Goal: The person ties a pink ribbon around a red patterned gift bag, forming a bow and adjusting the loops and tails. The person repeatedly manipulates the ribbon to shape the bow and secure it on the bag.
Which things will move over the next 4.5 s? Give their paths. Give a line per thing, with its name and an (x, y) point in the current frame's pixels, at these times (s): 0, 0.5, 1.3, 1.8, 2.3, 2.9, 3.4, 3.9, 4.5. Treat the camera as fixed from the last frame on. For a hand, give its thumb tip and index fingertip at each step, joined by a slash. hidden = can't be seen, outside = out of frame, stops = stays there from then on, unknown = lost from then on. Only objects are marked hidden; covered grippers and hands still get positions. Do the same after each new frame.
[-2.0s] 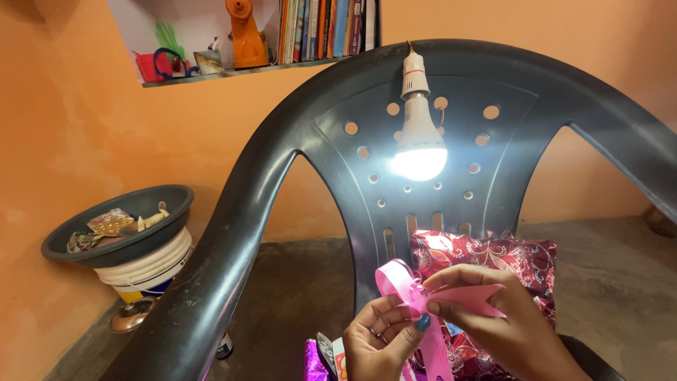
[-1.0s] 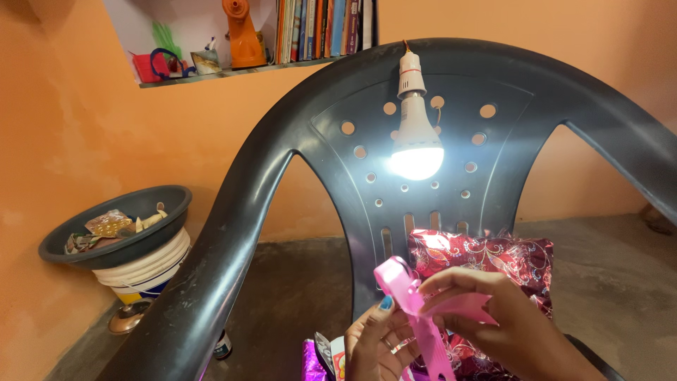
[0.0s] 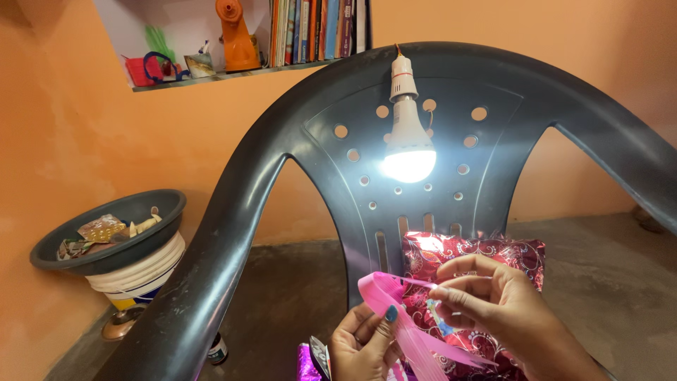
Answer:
left hand: (390, 309)/(388, 303) (371, 306)/(373, 302) (374, 305)/(379, 309) (379, 299)/(384, 305) (384, 302)/(398, 303) (384, 302)/(393, 297) (383, 303)/(391, 297) (386, 304)/(388, 296) (400, 311)/(394, 293)
right hand: (436, 289)/(438, 277) (427, 324)/(418, 318) (418, 332)/(421, 327) (417, 341)/(406, 322) (405, 330)/(413, 316) (404, 327)/(409, 317) (417, 334)/(426, 325) (414, 323)/(410, 310) (412, 317)/(407, 296)

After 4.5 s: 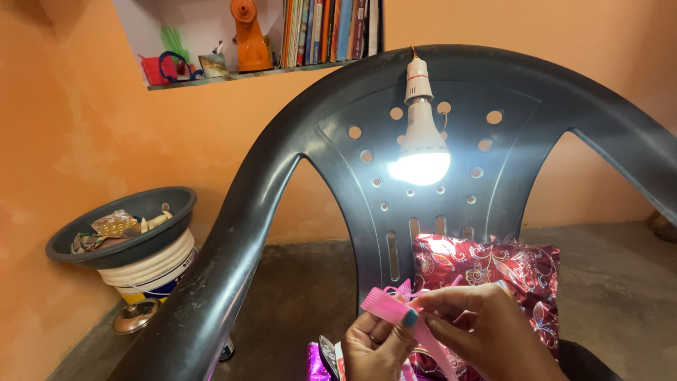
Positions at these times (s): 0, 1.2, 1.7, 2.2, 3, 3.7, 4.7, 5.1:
pink ribbon pull bow: (404, 314) (387, 305) (377, 302) (376, 301) (367, 299) (359, 299) (338, 308) (329, 312)
left hand: (409, 315)/(402, 296) (381, 311)/(379, 298) (374, 310)/(365, 292) (371, 311)/(359, 291) (357, 310)/(357, 300) (354, 310)/(350, 300) (350, 307)/(348, 300) (346, 308)/(341, 298)
right hand: (421, 321)/(416, 300) (481, 361)/(472, 353) (500, 367)/(490, 364) (504, 380)/(507, 375) outside outside outside/(512, 377) outside/(525, 379)

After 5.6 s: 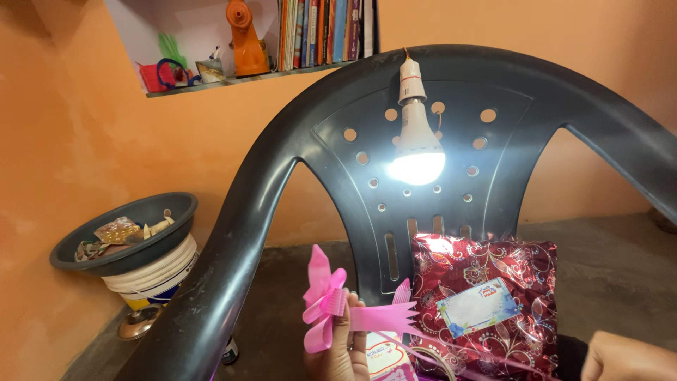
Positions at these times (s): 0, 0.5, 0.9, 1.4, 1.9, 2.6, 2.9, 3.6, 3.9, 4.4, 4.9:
pink ribbon pull bow: (330, 304) (338, 301) (338, 298) (343, 300) (348, 298) (347, 304) (339, 303) (358, 303) (369, 306) (391, 317) (408, 324)
left hand: (345, 306)/(341, 297) (353, 304)/(350, 296) (356, 303)/(348, 292) (356, 307)/(349, 293) (361, 305)/(349, 285) (352, 311)/(342, 288) (351, 310)/(338, 287) (370, 314)/(358, 287) (380, 320)/(366, 291) (402, 332)/(397, 293) (405, 348)/(408, 304)
right hand: outside (406, 344)/(392, 316) (413, 342)/(399, 350) (425, 354)/(415, 357) (444, 358)/(442, 343) (454, 350)/(448, 344) (459, 341)/(455, 343) outside (443, 339)/(434, 340) (420, 347)/(413, 349) (442, 324)/(446, 339)

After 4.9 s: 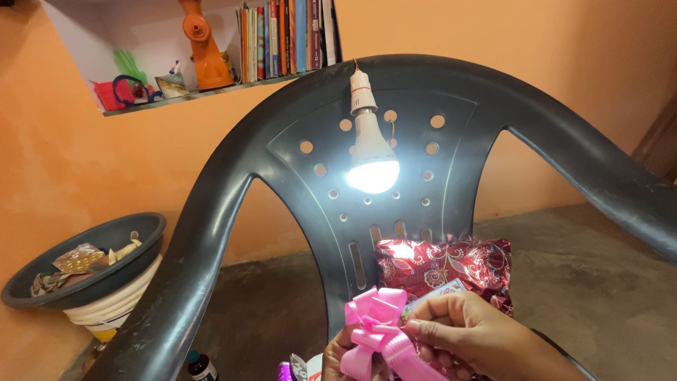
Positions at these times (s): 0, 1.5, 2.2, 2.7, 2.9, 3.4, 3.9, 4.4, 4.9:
pink ribbon pull bow: (377, 329) (422, 333) (444, 292) (444, 296) (448, 299) (457, 290) (462, 284) stops
left hand: (375, 354)/(378, 309) (399, 340)/(395, 325) (411, 306)/(411, 313) (415, 298)/(403, 294) (416, 306)/(408, 299) (424, 288)/(430, 303) (430, 315)/(418, 278) (445, 312)/(445, 284) (429, 289)/(432, 304)
right hand: (407, 326)/(413, 341) (434, 328)/(433, 329) (453, 287)/(452, 290) (467, 290)/(462, 290) (473, 290)/(466, 290) (480, 272)/(479, 290) (483, 262)/(483, 281) stops

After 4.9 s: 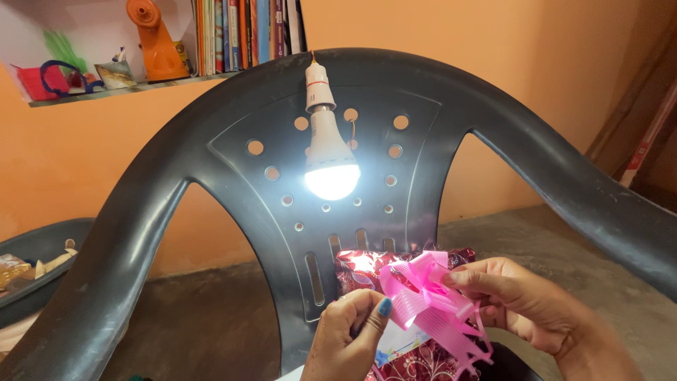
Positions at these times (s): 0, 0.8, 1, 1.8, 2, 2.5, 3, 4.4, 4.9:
pink ribbon pull bow: (427, 295) (430, 299) (431, 307) (423, 306) (416, 307) (415, 293) (417, 294) (411, 299) (401, 280)
left hand: (389, 303)/(392, 319) (388, 324)/(386, 312) (396, 325)/(389, 321) (398, 317)/(400, 307) (393, 314)/(396, 310) (406, 309)/(410, 303) (410, 315)/(410, 298) (375, 310)/(382, 306) (388, 317)/(388, 296)
right hand: (447, 272)/(448, 294) (456, 266)/(450, 291) (456, 269)/(451, 292) (441, 279)/(430, 295) (435, 284)/(424, 297) (435, 273)/(415, 281) (445, 266)/(424, 280) (427, 298)/(427, 305) (415, 275)/(415, 283)

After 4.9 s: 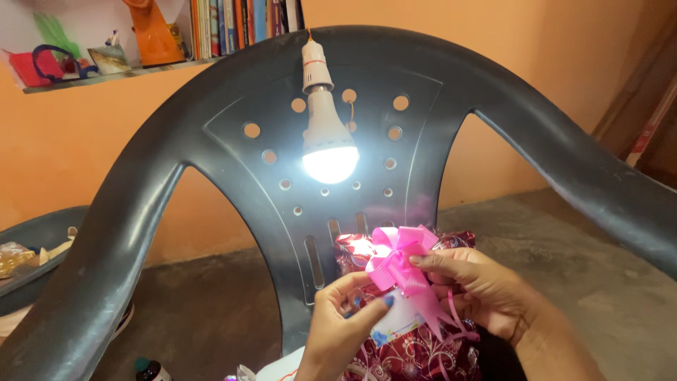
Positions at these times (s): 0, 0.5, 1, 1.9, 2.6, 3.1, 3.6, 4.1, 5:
pink ribbon pull bow: (402, 262) (379, 266) (389, 279) (390, 276) (390, 278) (391, 284) (392, 287) (390, 290) (389, 282)
left hand: (389, 298)/(390, 278) (376, 267)/(380, 262) (383, 288)/(383, 285) (382, 285)/(354, 260) (376, 280)/(355, 277) (381, 295)/(362, 263) (369, 287)/(370, 280) (363, 292)/(356, 298) (363, 288)/(348, 302)
right hand: (416, 257)/(416, 265) (397, 273)/(399, 285) (422, 258)/(424, 279) (406, 274)/(396, 239) (407, 257)/(406, 272) (405, 268)/(411, 270) (400, 265)/(406, 268) (397, 266)/(406, 270) (432, 263)/(442, 268)

